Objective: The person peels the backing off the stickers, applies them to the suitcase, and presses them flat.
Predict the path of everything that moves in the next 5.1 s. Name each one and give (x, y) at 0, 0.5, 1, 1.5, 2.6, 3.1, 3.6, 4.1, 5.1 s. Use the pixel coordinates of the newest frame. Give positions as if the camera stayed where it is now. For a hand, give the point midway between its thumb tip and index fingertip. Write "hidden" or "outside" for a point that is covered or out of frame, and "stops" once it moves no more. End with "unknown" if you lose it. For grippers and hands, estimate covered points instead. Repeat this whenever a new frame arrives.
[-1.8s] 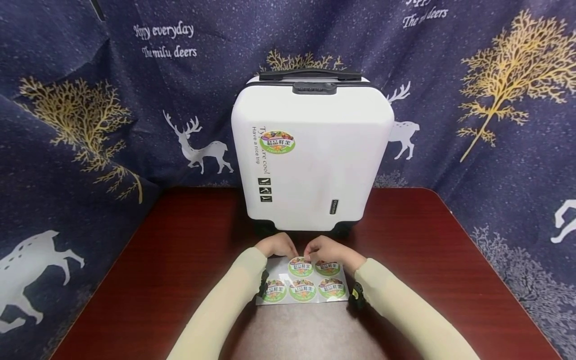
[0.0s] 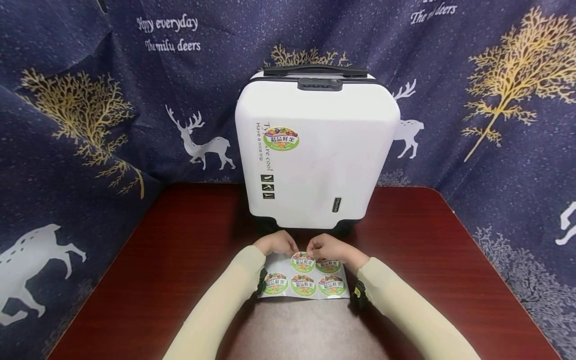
round green fruit sticker: (303, 262) (303, 263) (303, 263) (303, 263) (305, 258) (308, 250) (309, 236) (310, 229) (320, 189)
right hand: (309, 257) (307, 257) (307, 258) (309, 258) (308, 250) (310, 241) (313, 227) (316, 219) (329, 181)

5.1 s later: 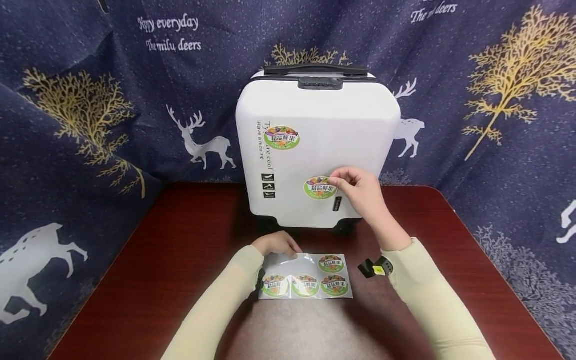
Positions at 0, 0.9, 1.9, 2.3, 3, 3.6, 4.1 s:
round green fruit sticker: (320, 188) (323, 159) (321, 142) stops
right hand: (329, 180) (332, 149) (329, 133) (329, 130) (328, 127) (330, 129) (334, 133)

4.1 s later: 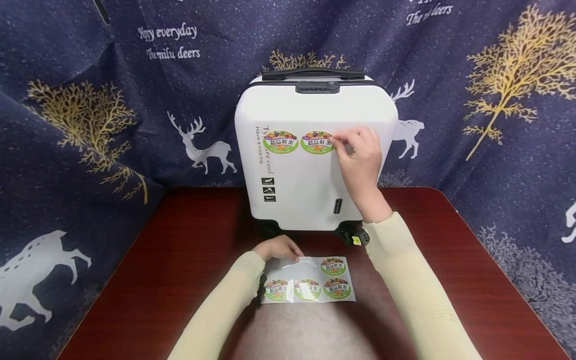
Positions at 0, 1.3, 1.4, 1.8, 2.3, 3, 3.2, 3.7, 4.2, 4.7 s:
right hand: (332, 135) (334, 178) (336, 184) (339, 198) (339, 217) (338, 238) (337, 244) (339, 256) (336, 259) (337, 262)

